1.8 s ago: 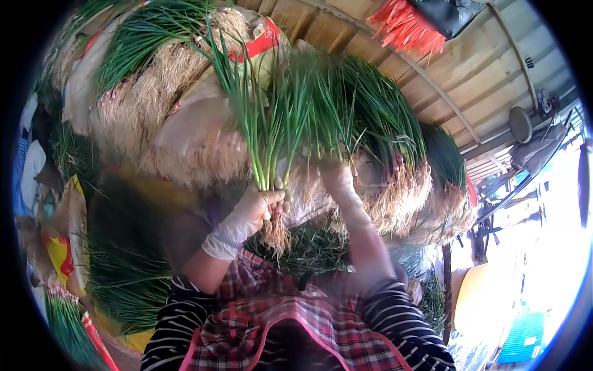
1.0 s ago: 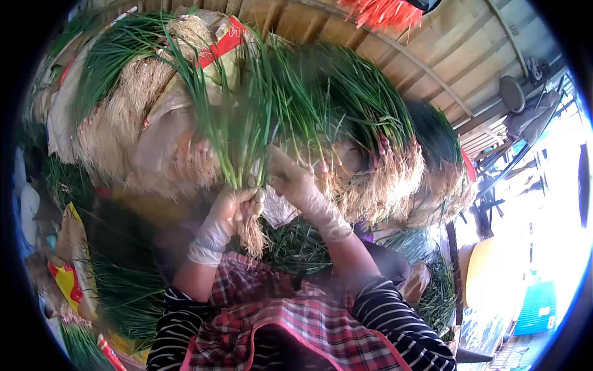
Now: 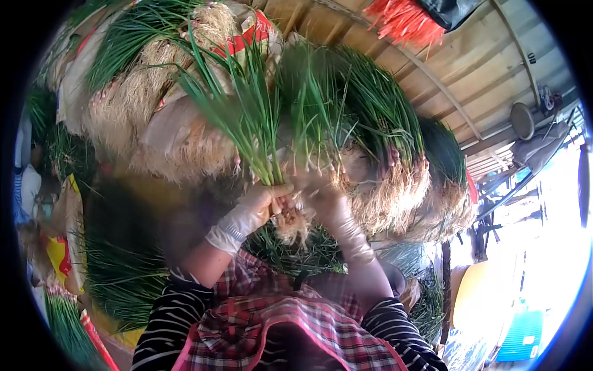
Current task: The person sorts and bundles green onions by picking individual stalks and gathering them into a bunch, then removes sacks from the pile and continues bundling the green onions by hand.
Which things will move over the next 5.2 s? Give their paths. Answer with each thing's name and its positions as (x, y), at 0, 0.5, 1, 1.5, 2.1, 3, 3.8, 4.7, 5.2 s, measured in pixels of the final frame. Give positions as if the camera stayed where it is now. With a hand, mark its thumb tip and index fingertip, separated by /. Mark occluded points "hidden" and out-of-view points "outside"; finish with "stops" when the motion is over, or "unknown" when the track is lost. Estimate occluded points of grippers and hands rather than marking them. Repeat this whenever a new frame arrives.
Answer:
bunch of green onions: (259, 148) (240, 145) (248, 141) (222, 131) (245, 133) (256, 139) (252, 135) (261, 137) (255, 137)
small pile of thin green onions: (315, 125) (315, 125) (306, 113) (282, 104) stops
large pile of green onions: (387, 134) (387, 134) (387, 134) (378, 120) (371, 128) (382, 131) stops
left hand: (288, 186)/(287, 182) (277, 185)/(275, 177) (276, 180)/(277, 173) (252, 168)/(248, 160) (274, 170)/(271, 160) (282, 178)/(280, 173) (279, 171)/(282, 172) (270, 187)/(281, 189) (276, 183)/(274, 179)
right hand: (312, 189)/(311, 179) (316, 143)/(319, 147) (314, 149)/(317, 121) (363, 129)/(386, 108) (393, 127)/(396, 116) (312, 149)/(312, 147) (343, 164)/(342, 157) (288, 178)/(278, 172) (328, 180)/(331, 178)

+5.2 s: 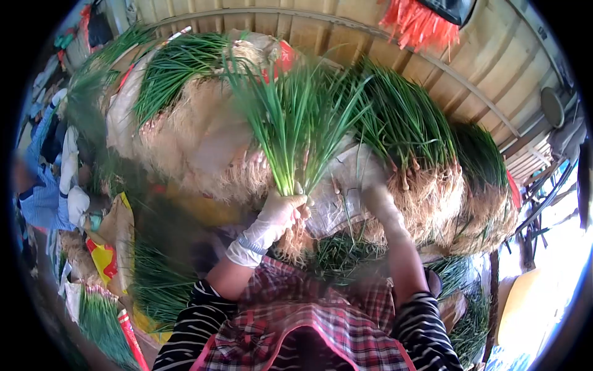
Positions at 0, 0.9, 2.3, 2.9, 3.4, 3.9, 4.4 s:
bunch of green onions: (285, 158) (291, 154) (299, 160) (318, 151) (314, 165) (286, 167) (298, 164)
left hand: (306, 196)/(304, 193) (314, 198)/(311, 196) (306, 191)/(312, 191) (349, 187)/(346, 180) (339, 211)/(339, 208) (301, 212)/(301, 202) (321, 205)/(325, 205)
right hand: (361, 193)/(365, 191) (320, 194)/(320, 183) (363, 175)/(363, 168) (345, 246)/(344, 231) (363, 225)/(362, 216) (353, 223)/(349, 215) (352, 204)/(351, 204)

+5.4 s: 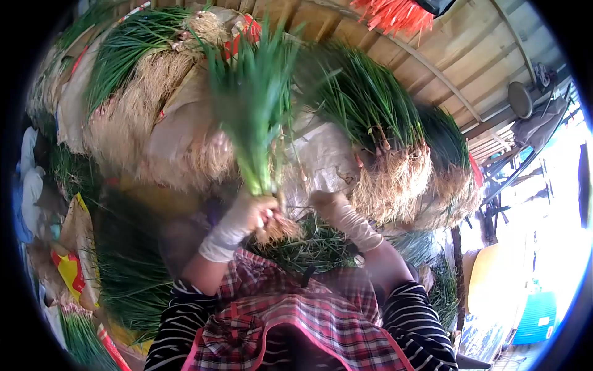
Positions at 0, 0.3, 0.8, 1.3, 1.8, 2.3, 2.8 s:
bunch of green onions: (254, 153) (250, 152) (267, 156) (257, 153) (258, 156) (265, 161) (246, 146)
left hand: (277, 201)/(280, 192) (278, 190)/(282, 179) (291, 193)/(291, 190) (277, 199)/(277, 191) (279, 198)/(277, 191) (285, 204)/(284, 197) (266, 186)/(278, 173)
right hand: (312, 202)/(308, 194) (346, 179)/(348, 172) (301, 212)/(298, 209) (285, 179)/(276, 173) (293, 170)/(285, 170) (297, 195)/(289, 190) (381, 150)/(388, 141)

